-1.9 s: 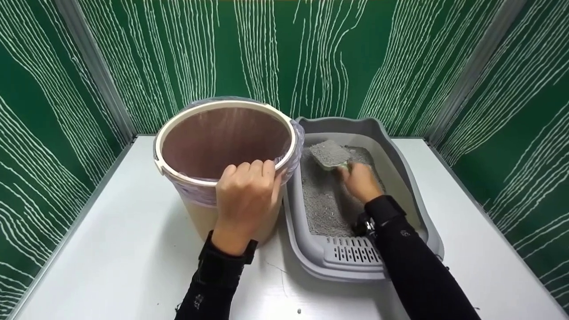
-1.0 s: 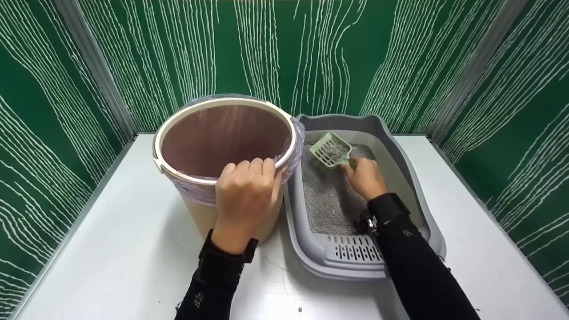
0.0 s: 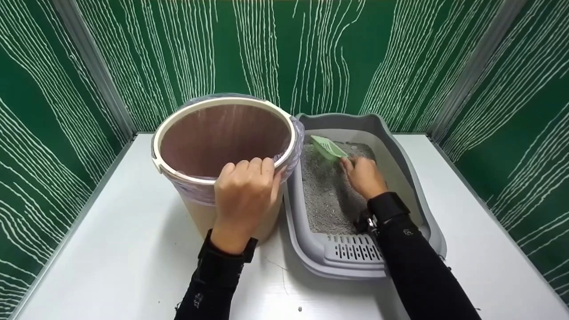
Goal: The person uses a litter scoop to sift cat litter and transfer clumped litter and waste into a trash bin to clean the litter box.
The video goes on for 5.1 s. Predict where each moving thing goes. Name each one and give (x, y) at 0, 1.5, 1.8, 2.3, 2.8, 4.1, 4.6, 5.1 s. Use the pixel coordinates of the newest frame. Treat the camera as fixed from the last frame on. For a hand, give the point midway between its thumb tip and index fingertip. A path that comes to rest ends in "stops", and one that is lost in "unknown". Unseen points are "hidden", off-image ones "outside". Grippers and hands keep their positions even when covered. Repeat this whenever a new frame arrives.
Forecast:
green slotted litter scoop: (330, 148) (331, 124) (315, 92) (260, 113) (255, 125) (375, 136) (372, 142) (374, 144)
tan trash bin with purple liner: (225, 164) (225, 165) (225, 166) (224, 167) (224, 167) (193, 159) stops
left hand: (283, 169) (283, 169) (283, 170) (283, 170) (283, 169) (268, 163) (336, 240) (330, 235)
right hand: (354, 162) (355, 139) (346, 112) (303, 125) (298, 134) (413, 143) (406, 150) (409, 151)

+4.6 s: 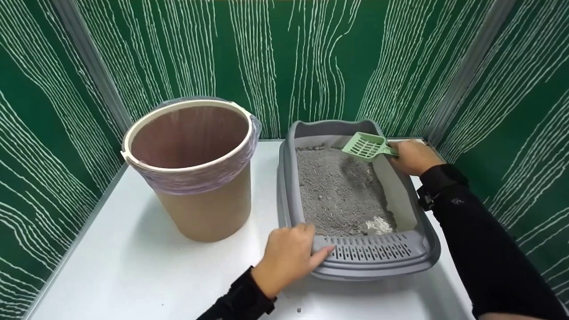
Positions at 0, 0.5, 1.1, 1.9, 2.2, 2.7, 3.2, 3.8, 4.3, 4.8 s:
green slotted litter scoop: (366, 147) (368, 149) (372, 160) (371, 143) (374, 140) (377, 142) (390, 151) (394, 172) (397, 184) (397, 185)
gray plastic litter box: (353, 199) (351, 199) (335, 198) (330, 197) (331, 196) (333, 197) (337, 197) (338, 195) (346, 200) (343, 200)
left hand: (331, 242) (326, 237) (278, 216) (315, 241) (362, 270) (361, 266) (340, 261) (292, 232) (285, 230) (254, 182)
right hand: (400, 154) (402, 155) (410, 177) (407, 161) (420, 151) (424, 154) (436, 167) (432, 192) (441, 209) (441, 210)

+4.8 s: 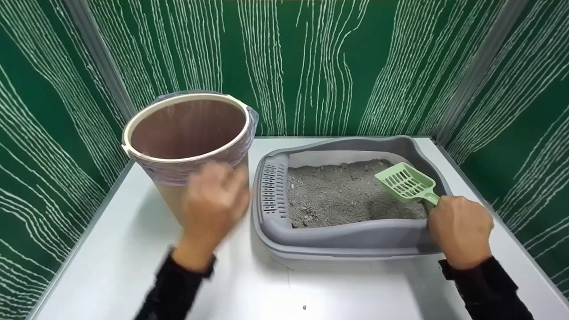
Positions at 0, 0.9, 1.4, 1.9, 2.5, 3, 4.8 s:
green slotted litter scoop: (406, 183) (407, 189) (401, 181) (427, 206) (420, 211) (413, 206) hidden
left hand: (261, 177) (237, 165) stops
right hand: (452, 209) (443, 199) (428, 176) (444, 197) (437, 197) (428, 177) unknown

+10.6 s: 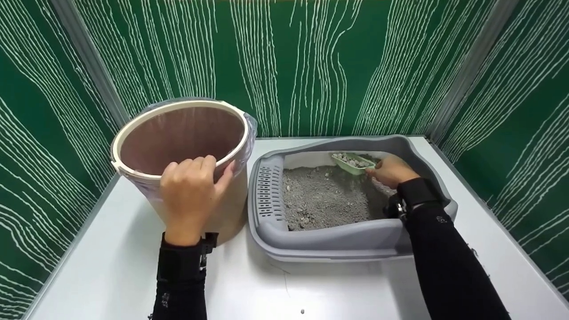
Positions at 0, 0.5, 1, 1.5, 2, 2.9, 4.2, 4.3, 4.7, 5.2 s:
green slotted litter scoop: (353, 164) (349, 168) (347, 165) (345, 167) (329, 133) (225, 112) (406, 185) (411, 197) (402, 201) (394, 196)
right hand: (377, 162) (378, 174) (377, 170) (375, 176) (362, 142) (261, 121) (435, 171) (434, 175) (427, 183) (418, 188)

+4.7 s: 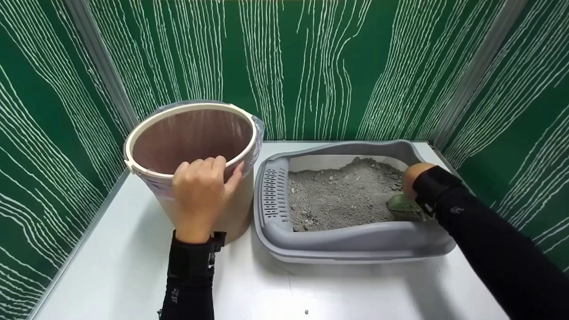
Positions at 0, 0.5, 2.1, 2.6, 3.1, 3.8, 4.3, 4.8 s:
green slotted litter scoop: (405, 205) (397, 200) hidden hidden (381, 172) (371, 168) (362, 165) (360, 165)

